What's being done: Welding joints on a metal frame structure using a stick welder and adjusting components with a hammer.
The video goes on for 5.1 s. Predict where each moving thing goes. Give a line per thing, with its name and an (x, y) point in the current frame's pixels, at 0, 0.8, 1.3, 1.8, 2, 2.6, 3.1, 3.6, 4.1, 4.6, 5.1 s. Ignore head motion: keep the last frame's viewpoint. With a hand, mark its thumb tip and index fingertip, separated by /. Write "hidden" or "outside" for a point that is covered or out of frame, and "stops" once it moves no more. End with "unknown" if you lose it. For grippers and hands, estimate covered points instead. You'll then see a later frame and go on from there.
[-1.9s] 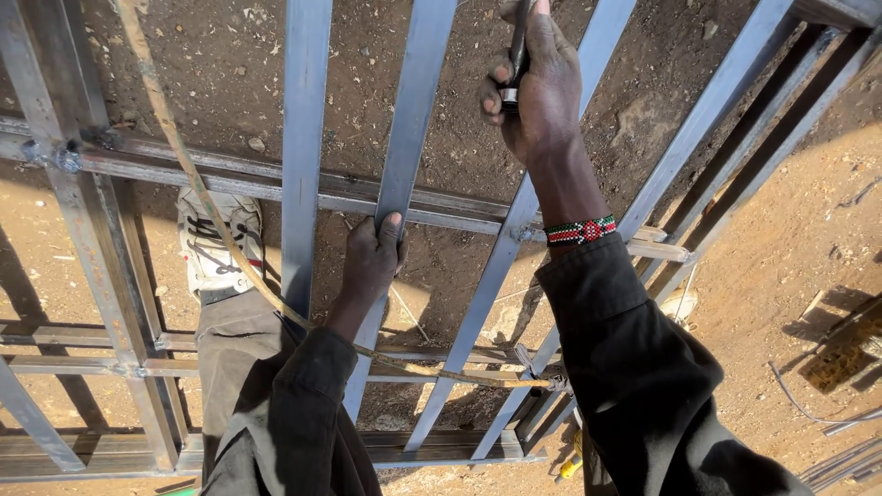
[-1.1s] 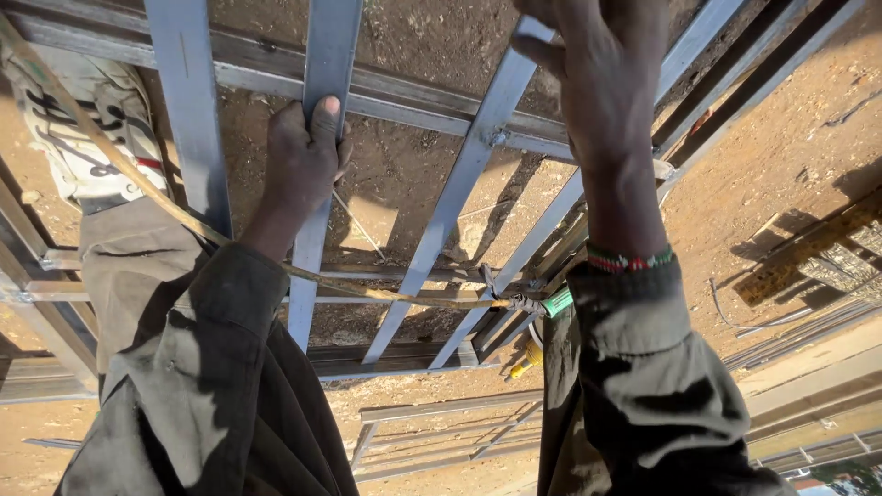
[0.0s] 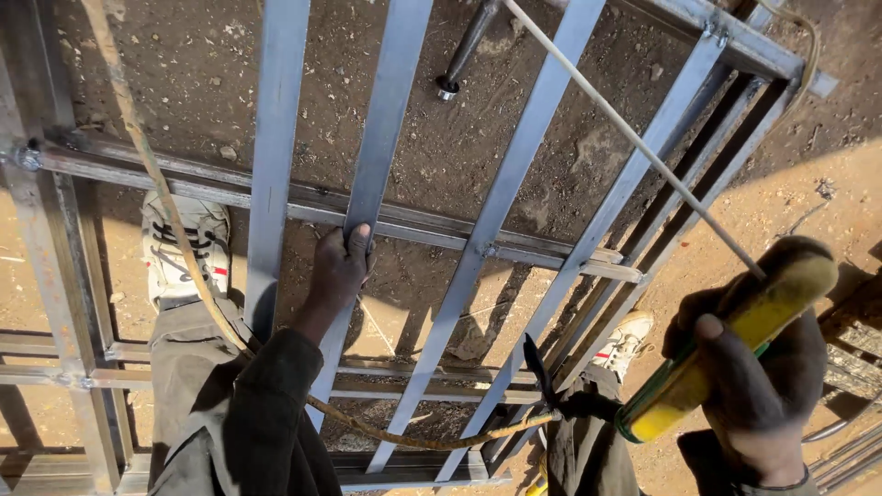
yellow and green electrode holder: (730, 338) (558, 208) (567, 207) (557, 205) (556, 212) (561, 210) (556, 207) (555, 207) (655, 137) (666, 46) (522, 178)
T-shaped metal hammer: (471, 41) (471, 41) (471, 41) (471, 41) (471, 41) (471, 41) (471, 41) (471, 41) (471, 41) (471, 41) (452, 114)
right hand: (707, 326)/(726, 309) (545, 168)/(579, 140) (550, 175)/(604, 151) (531, 184)/(599, 141) (531, 191)/(606, 134) (536, 190)/(607, 138) (527, 192)/(602, 144) (535, 192)/(610, 129) (650, 105)/(691, 85) (601, 40)/(625, 0) (450, 62)/(449, 48)

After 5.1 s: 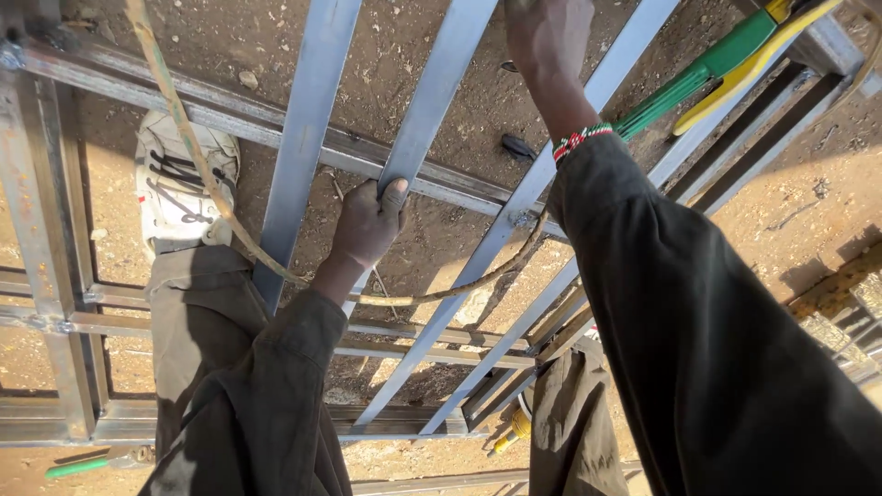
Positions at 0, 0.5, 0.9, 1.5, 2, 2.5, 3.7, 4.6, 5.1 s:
yellow and green electrode holder: (717, 72) (717, 72) (717, 72) (717, 72) (649, 88) (791, 377) (566, 433) (564, 431) (559, 426)
T-shaped metal hammer: (513, 63) (467, 217) (469, 218) (459, 230) (453, 237) stops
flat steel bar: (405, 163) (383, 197) (382, 198) (376, 197) (385, 182) (381, 188) (369, 220) (375, 204) (376, 203)
left hand: (400, 182)/(402, 212) (355, 247)/(371, 269) (357, 252)/(369, 295) (356, 249)/(366, 285) (363, 251)/(370, 284) stops
right hand: (524, 1)/outside (459, 224)/(447, 235) (461, 223)/(446, 247) (479, 214)/(470, 217) (660, 53)/(710, 50) (873, 324)/(816, 267) (583, 400)/(564, 355) (585, 377)/(551, 377) (579, 383)/(553, 368)

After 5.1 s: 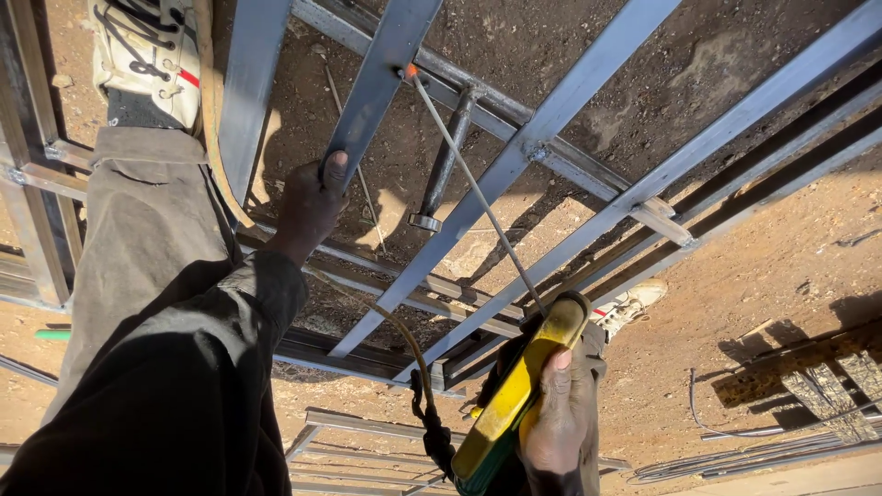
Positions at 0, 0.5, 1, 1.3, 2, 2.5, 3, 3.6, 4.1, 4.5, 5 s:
yellow and green electrode holder: (521, 393) (512, 389) (521, 392) (519, 389) (520, 386) (518, 383) (540, 389) outside outside outside outside
flat steel bar: (371, 99) (369, 98) (369, 98) (369, 98) (367, 103) (370, 99) (372, 100) (402, 28) outside outside outside
left hand: (344, 157)/(347, 198) (343, 157)/(347, 197) (343, 158)/(347, 198) (344, 157)/(346, 198) (343, 155)/(346, 198) (343, 155)/(348, 198) (344, 157)/(347, 200) outside outside outside outside
right hand: (564, 353)/(538, 332) (560, 347)/(544, 318) (567, 356)/(551, 338) (561, 343)/(543, 310) (566, 351)/(543, 333) (560, 343)/(553, 312) (599, 357)/(562, 330) outside unknown

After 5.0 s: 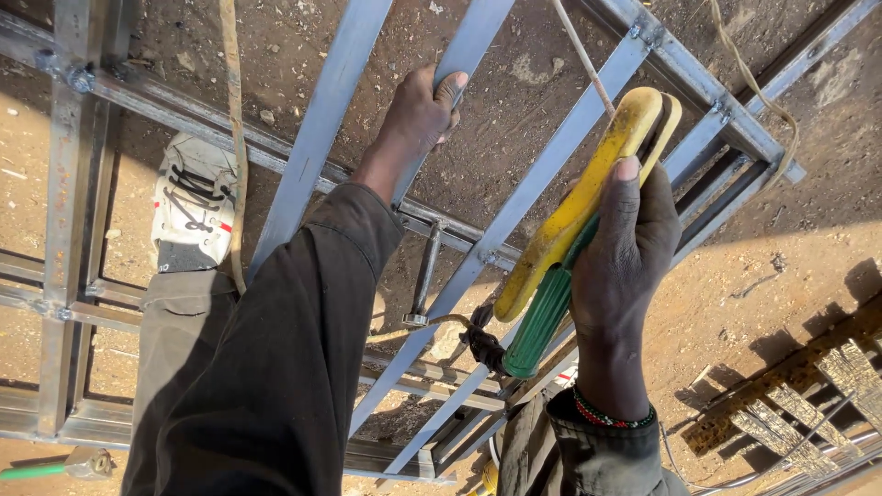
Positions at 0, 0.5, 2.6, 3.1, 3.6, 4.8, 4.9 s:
yellow and green electrode holder: (586, 227) (588, 226) (554, 65) stops
T-shaped metal hammer: (427, 267) (427, 267) (427, 267) (465, 245) (464, 164) (448, 122) (435, 121)
flat steel bar: (411, 174) (411, 175) (412, 177) (400, 187) (386, 199) stops
flat steel bar: (306, 163) (306, 163) (306, 163) (306, 163) (306, 163) (295, 116) (292, 118)
right hand: (630, 167)/(596, 170) (634, 170)/(600, 175) (531, 118)/(563, 96) (466, 237)/(460, 219) (475, 190)/(455, 172) (455, 180)/(437, 190) (442, 180)/(424, 190)

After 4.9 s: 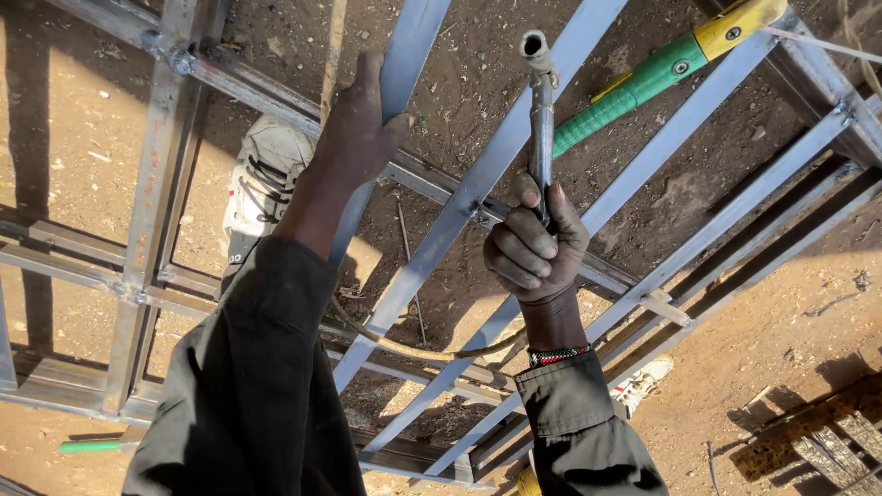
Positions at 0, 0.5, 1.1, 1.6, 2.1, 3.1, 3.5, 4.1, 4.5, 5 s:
yellow and green electrode holder: (668, 69) (668, 69) (668, 69) (668, 69) (668, 69) (668, 69) (668, 69) (668, 69) (668, 69) (663, 93)
T-shaped metal hammer: (540, 124) (530, 57) outside outside outside outside outside outside outside outside
flat steel bar: (386, 117) (382, 58) (344, 44) (354, 38) (361, 33) (366, 37) (376, 57) (375, 61) (374, 66) (377, 80)
left hand: (407, 118)/(389, 65) (389, 73)/(389, 104) (367, 80)/(374, 116) (365, 64)/(380, 84) (364, 54)/(375, 91) (370, 54)/(376, 92) (397, 108)/(360, 80) (395, 110)/(360, 78) (382, 113)/(353, 86) (384, 110)/(352, 87)
right hand: (556, 188)/(537, 198) (537, 119)/(508, 136) (496, 0)/outside outside outside outside outside outside (555, 17)/(565, 4) (638, 89)/(662, 95)

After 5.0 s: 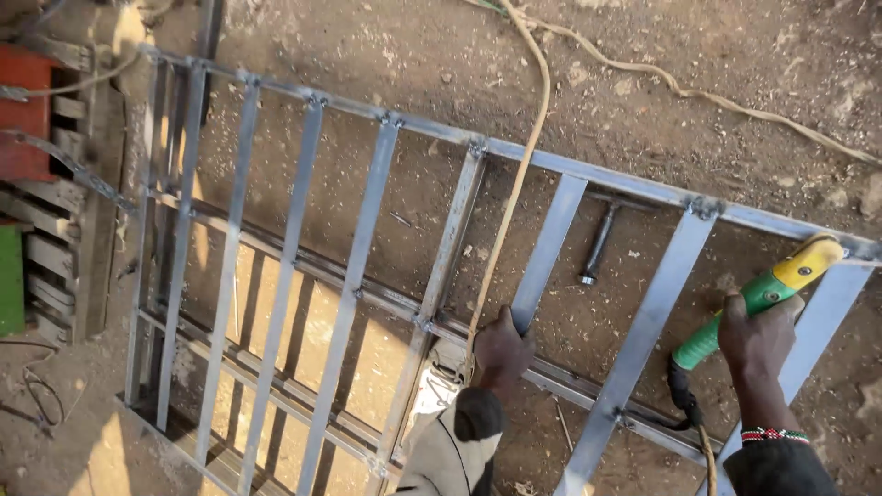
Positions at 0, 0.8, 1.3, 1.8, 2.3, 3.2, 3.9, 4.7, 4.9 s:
yellow and green electrode holder: (761, 296) (707, 399) (657, 344) (649, 342) (651, 346) (656, 357) (657, 359) (656, 356) (650, 351)
right hand: (734, 295)/(764, 297) (710, 382)/(712, 346) (656, 311)/(660, 294) (645, 309)/(654, 283) (649, 309)/(657, 286) (656, 322)/(662, 300) (657, 321)/(664, 298) (655, 319)/(663, 293) (649, 315)/(661, 285)

